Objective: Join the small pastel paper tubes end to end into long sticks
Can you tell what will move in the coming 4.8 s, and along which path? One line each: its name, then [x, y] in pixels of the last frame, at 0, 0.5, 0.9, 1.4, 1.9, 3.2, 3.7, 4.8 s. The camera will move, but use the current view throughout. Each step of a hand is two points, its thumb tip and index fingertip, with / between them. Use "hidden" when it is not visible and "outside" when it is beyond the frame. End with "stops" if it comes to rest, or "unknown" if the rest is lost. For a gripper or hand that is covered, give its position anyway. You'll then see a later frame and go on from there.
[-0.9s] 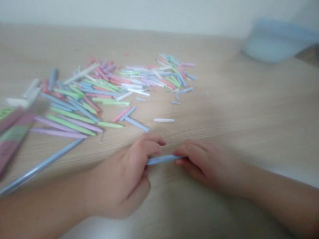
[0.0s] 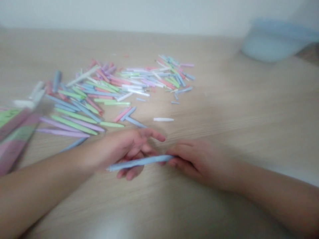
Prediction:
blue pen upper half with refill: [129, 164] [127, 166] [138, 171] [139, 171] [159, 164] [161, 165] [150, 171] hidden
blue tapered pen barrel: [160, 159] [158, 161] [160, 165] [163, 163] [170, 161] [171, 163] [167, 164] [163, 166]
left hand: [154, 139]/[164, 142] [159, 138]/[169, 151] [162, 147]/[166, 165] [159, 146]/[167, 146] [159, 165]/[169, 160] [164, 167]/[150, 184] [161, 153]/[163, 159] [167, 155]/[167, 171]
right hand: [169, 164]/[167, 163] [174, 163]/[166, 158] [170, 167]/[167, 171] [170, 166]/[171, 169] [167, 167]/[167, 164] [170, 169]/[171, 168] [170, 171]/[168, 169] [162, 170]/[163, 174]

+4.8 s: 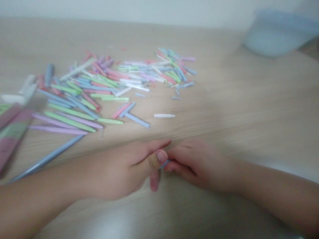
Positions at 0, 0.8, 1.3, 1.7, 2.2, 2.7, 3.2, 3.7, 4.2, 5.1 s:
blue pen upper half with refill: hidden [159, 166] [159, 166] [157, 167] [156, 160] [155, 154] [154, 149] [150, 150] [152, 150] [153, 151]
blue tapered pen barrel: [165, 163] [174, 160] [174, 160] [167, 163] [170, 157] [168, 152] [167, 149] [166, 149] [166, 150] [163, 150]
left hand: [170, 153]/[169, 168] [170, 152]/[173, 163] [170, 152]/[174, 164] [172, 152]/[167, 176] [168, 152]/[169, 170] [156, 168]/[161, 166] [162, 157]/[164, 130] [149, 153]/[150, 151] [149, 154]/[152, 153] [150, 156]/[147, 159]
right hand: [164, 168]/[165, 171] [174, 175]/[163, 155] [175, 174]/[167, 154] [175, 166]/[161, 150] [177, 161]/[172, 162] [173, 160]/[169, 160] [173, 153]/[169, 152] [171, 151]/[170, 152] [171, 151]/[170, 152] [168, 151]/[171, 153]

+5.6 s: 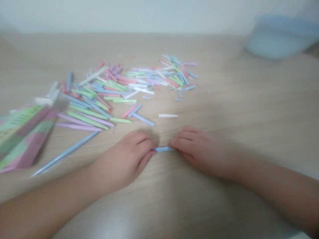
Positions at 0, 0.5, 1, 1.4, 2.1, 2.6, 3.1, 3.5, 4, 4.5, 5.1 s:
blue pen upper half with refill: [157, 150] [156, 149] [156, 154] [156, 156] [153, 155] [153, 157] [156, 156] stops
blue tapered pen barrel: [167, 149] [166, 149] [168, 154] [170, 156] [170, 154] [171, 155] [175, 158] [168, 158] [174, 158] [175, 157] [171, 157]
left hand: [156, 152]/[155, 153] [154, 151]/[154, 150] [153, 158]/[158, 155] [155, 159]/[157, 161] [154, 156]/[156, 159] [153, 160]/[155, 162] [156, 160]/[157, 159] [156, 162]/[156, 162] stops
right hand: [178, 148]/[173, 152] [171, 152]/[174, 152] [174, 156]/[175, 160] [174, 162]/[177, 162] [176, 161]/[180, 163] [180, 156]/[179, 161] [175, 166]/[177, 166] [180, 160]/[170, 164] [175, 167]/[179, 167] [177, 164]/[174, 160] [180, 162]/[174, 162]

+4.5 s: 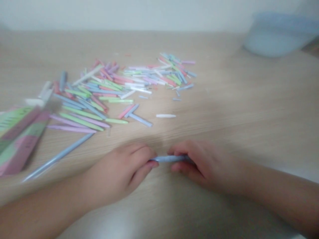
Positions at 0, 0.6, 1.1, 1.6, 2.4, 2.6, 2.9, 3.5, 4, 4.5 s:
blue pen upper half with refill: [155, 159] [153, 158] [156, 160] [156, 159] [157, 160] [157, 158] [160, 162] [158, 165] stops
blue tapered pen barrel: [173, 159] [169, 159] [170, 161] [167, 159] [173, 159] [172, 158] [166, 163] [173, 164] stops
left hand: [153, 163]/[153, 164] [153, 162]/[153, 164] [154, 165]/[153, 165] [153, 163]/[153, 165] [155, 164]/[155, 167] [153, 162]/[155, 165] [156, 164]/[156, 168] [158, 169]/[157, 168] [157, 170]/[157, 170] [157, 169]/[154, 171]
right hand: [175, 166]/[172, 162] [179, 164]/[172, 164] [170, 170]/[171, 168] [172, 167]/[171, 162] [167, 166]/[180, 172] [168, 169]/[169, 164] [167, 170]/[165, 161] [167, 172]/[174, 173] [170, 174]/[172, 171] [172, 168]/[177, 175]

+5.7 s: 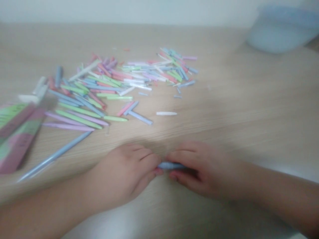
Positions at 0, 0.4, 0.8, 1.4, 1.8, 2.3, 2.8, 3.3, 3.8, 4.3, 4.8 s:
blue pen upper half with refill: [160, 165] [160, 166] [158, 166] [159, 164] [160, 163] [161, 162] [154, 153] [151, 154] stops
blue tapered pen barrel: [173, 166] [174, 164] [173, 166] [173, 164] [174, 164] [178, 163] [192, 139] [188, 145] [176, 191] [172, 179] [167, 176]
left hand: [158, 169]/[156, 169] [156, 170]/[156, 171] [159, 170]/[160, 167] [154, 167]/[161, 165] [155, 167]/[158, 168] [153, 166]/[157, 166] [152, 157]/[152, 154] [157, 176]/[156, 167] [164, 201]/[169, 193] [153, 180]/[161, 180] [154, 180]/[167, 176]
right hand: [171, 175]/[170, 172] [171, 171]/[170, 170] [169, 172]/[163, 169] [167, 173]/[176, 172] [166, 172]/[167, 169] [170, 169]/[174, 170] [188, 142]/[181, 135] [185, 152]/[177, 145] [171, 209]/[180, 203] [186, 191]/[179, 180] [186, 184]/[177, 183]

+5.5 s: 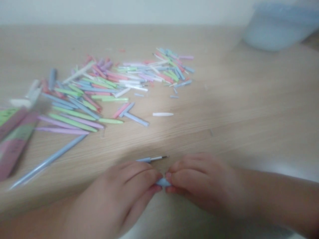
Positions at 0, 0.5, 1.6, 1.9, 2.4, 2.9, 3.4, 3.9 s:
blue pen upper half with refill: [146, 160] [146, 160] [146, 160] [146, 160] [153, 160] [148, 155] [147, 152] [148, 151]
blue tapered pen barrel: [163, 182] [165, 182] [137, 134] [143, 144] stops
white tapered pen barrel: [163, 114] [163, 114] [143, 114] stops
left hand: [155, 185]/[163, 182] [155, 183]/[160, 178] [138, 136]/[143, 133] [131, 133]/[137, 128] [149, 164]/[151, 161] [145, 157]/[145, 158] [143, 156]/[145, 156] [143, 155]/[145, 155]
right hand: [170, 194]/[170, 188] [210, 130]/[209, 106] [161, 156]/[150, 124] [162, 151]/[154, 129] [168, 166]/[150, 137] [178, 137]/[176, 132] [177, 142]/[174, 147] [167, 147]/[167, 151]

